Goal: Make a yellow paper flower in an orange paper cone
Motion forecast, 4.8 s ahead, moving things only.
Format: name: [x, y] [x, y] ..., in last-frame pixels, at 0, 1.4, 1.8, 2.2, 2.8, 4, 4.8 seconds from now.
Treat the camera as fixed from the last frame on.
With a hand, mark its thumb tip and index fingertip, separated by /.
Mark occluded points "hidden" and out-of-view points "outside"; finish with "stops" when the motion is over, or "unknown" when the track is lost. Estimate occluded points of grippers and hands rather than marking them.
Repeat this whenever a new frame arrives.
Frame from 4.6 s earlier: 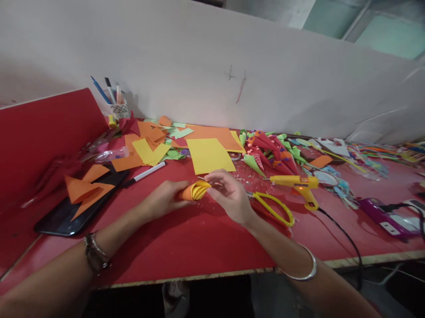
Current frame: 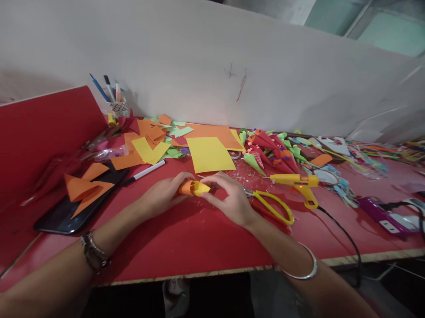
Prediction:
orange paper cone with yellow petals: [191, 188] [186, 190] [180, 181] [174, 180] [178, 183] [176, 189] [176, 189]
yellow paper sheet: [210, 154] [210, 154] [210, 154] [203, 149] [215, 146] [207, 147] [207, 147]
clear plastic bag of purple clay: [185, 151] [185, 151] [185, 151] [185, 151] hidden [173, 168] [179, 168]
left hand: [189, 195]/[191, 182] [187, 197]/[191, 165] [186, 188]/[182, 162] [178, 185]/[175, 159] [176, 176]/[172, 157] [164, 160]/[166, 168] [173, 172]/[167, 184]
right hand: [204, 195]/[201, 185] [207, 185]/[202, 185] [208, 185]/[202, 185] [200, 156]/[195, 155] [197, 144]/[195, 148] [186, 154]/[184, 151] [198, 158]/[194, 157]

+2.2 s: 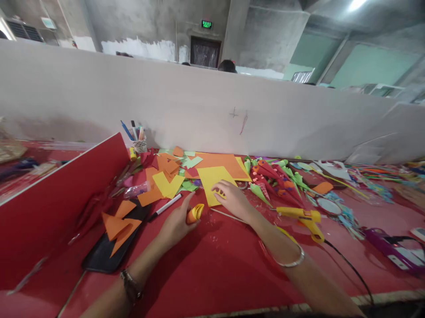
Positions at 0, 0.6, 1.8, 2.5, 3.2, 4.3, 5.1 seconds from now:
orange paper cone with yellow petals: [193, 215] [197, 219] [201, 228] stops
yellow paper sheet: [215, 182] [225, 176] [218, 178] stops
clear plastic bag of purple clay: [197, 183] hidden [193, 204] [199, 206] [226, 236] [202, 275] [195, 253]
left hand: [197, 220]/[193, 194] [196, 212]/[192, 193] [190, 203]/[190, 208] [199, 215]/[193, 225] [217, 224]/[218, 220] [204, 276]/[206, 283] [204, 253]/[205, 256]
right hand: [216, 194]/[211, 192] [210, 179]/[208, 181] [208, 199]/[206, 195] [219, 203]/[215, 202] [216, 218]/[216, 219] [204, 299]/[196, 282] [201, 274]/[194, 266]

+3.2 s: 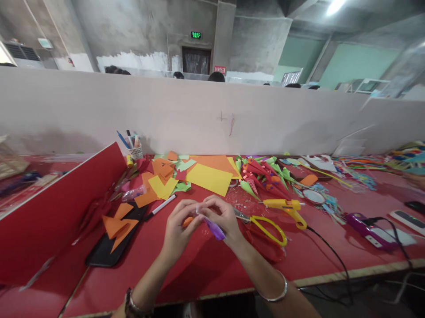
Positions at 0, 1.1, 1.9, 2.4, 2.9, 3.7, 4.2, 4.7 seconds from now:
clear plastic bag of purple clay: [212, 226] [191, 259] [186, 243] [189, 253] [153, 221] [170, 213] stops
left hand: [202, 214]/[203, 211] [189, 256]/[191, 262] [192, 240]/[194, 244] [191, 238]/[190, 251] [152, 212]/[156, 219] [206, 215]/[209, 210] [194, 212]/[198, 206] unknown
right hand: [201, 210]/[202, 211] [191, 277]/[185, 265] [191, 259]/[184, 253] [187, 268]/[181, 263] [226, 238]/[222, 241] [200, 237]/[194, 214] [202, 230]/[199, 208] [169, 271]/[170, 227]

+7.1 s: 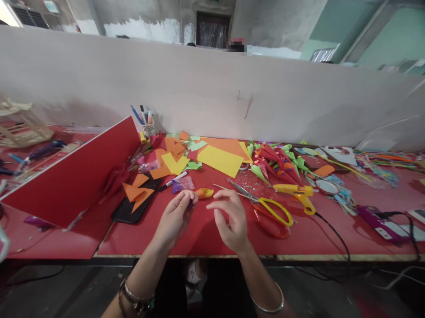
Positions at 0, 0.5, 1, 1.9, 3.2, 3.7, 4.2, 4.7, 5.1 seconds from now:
orange paper cone with yellow petals: [201, 193] [201, 193] [201, 193] [201, 193] [201, 193] [204, 177] stops
small purple clay ball: [191, 203] [198, 208] hidden hidden [240, 187] [230, 175] [223, 173] stops
left hand: [194, 194]/[195, 199] [202, 201]/[203, 189] [172, 193]/[190, 183] [164, 193]/[198, 174] [199, 200]/[200, 188] [203, 183]/[204, 175] stops
right hand: [217, 210]/[208, 209] [193, 217]/[195, 189] [167, 231]/[168, 195] [201, 222]/[193, 203] [234, 188]/[233, 189] [226, 176]/[222, 176] [223, 179]/[221, 173] stops

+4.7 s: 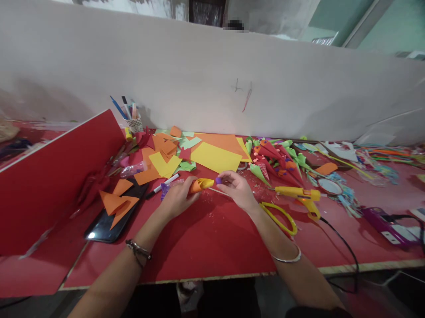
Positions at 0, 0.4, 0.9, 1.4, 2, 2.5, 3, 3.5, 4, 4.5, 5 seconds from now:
orange paper cone with yellow petals: [199, 185] [199, 186] [199, 186] [199, 188] [200, 192] [202, 197] [206, 202] [212, 209] [217, 220] stops
clear plastic bag of purple clay: [167, 189] [167, 189] [167, 189] [167, 189] [167, 189] [167, 189] [167, 189] [167, 189] [173, 186] [207, 182] [208, 189]
small purple clay ball: [218, 180] [219, 180] [217, 182] [215, 185] [215, 184] [216, 187] [215, 186] [218, 200] [216, 229] stops
left hand: [197, 192]/[198, 183] [197, 193]/[198, 184] [197, 192]/[198, 183] [197, 194]/[198, 184] [203, 197]/[204, 189] [206, 199]/[203, 204] [203, 193]/[200, 209] [203, 199]/[190, 197] [177, 191]/[177, 175] [206, 188]/[208, 167] [206, 193]/[209, 173]
right hand: [218, 185]/[219, 178] [218, 185]/[218, 177] [219, 185]/[215, 179] [217, 187]/[213, 181] [215, 188]/[212, 182] [213, 194]/[210, 176] [215, 192]/[209, 185] [231, 174]/[228, 161] [221, 182]/[216, 177] [217, 188]/[216, 179] [210, 196]/[204, 190]

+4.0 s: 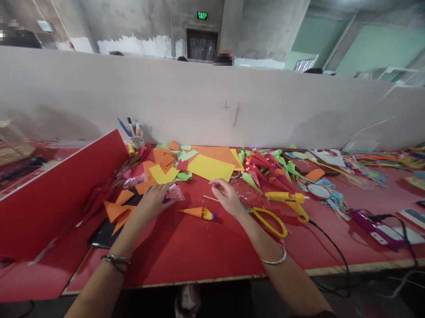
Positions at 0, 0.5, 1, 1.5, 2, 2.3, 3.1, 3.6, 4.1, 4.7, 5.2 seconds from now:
clear plastic bag of purple clay: [171, 193] [201, 187] [201, 191] [209, 198] [206, 202] [207, 204] [207, 196] [201, 197] [202, 200] [202, 203] [205, 203]
left hand: [175, 199]/[175, 184] [201, 195]/[202, 175] [200, 199]/[202, 181] [206, 208]/[211, 191] [195, 204]/[206, 187] [202, 208]/[208, 190] [200, 196]/[202, 196] [194, 186]/[189, 195] [198, 191]/[196, 195] [196, 190]/[195, 199] [196, 187]/[192, 196]
right hand: [213, 188]/[209, 184] [209, 193]/[208, 185] [203, 201]/[198, 196] [200, 211]/[195, 207] [199, 212]/[200, 206] [199, 213]/[201, 207] [210, 198]/[205, 193] [208, 205]/[200, 203] [203, 208]/[196, 193] [202, 207]/[196, 199] [202, 207]/[203, 208]

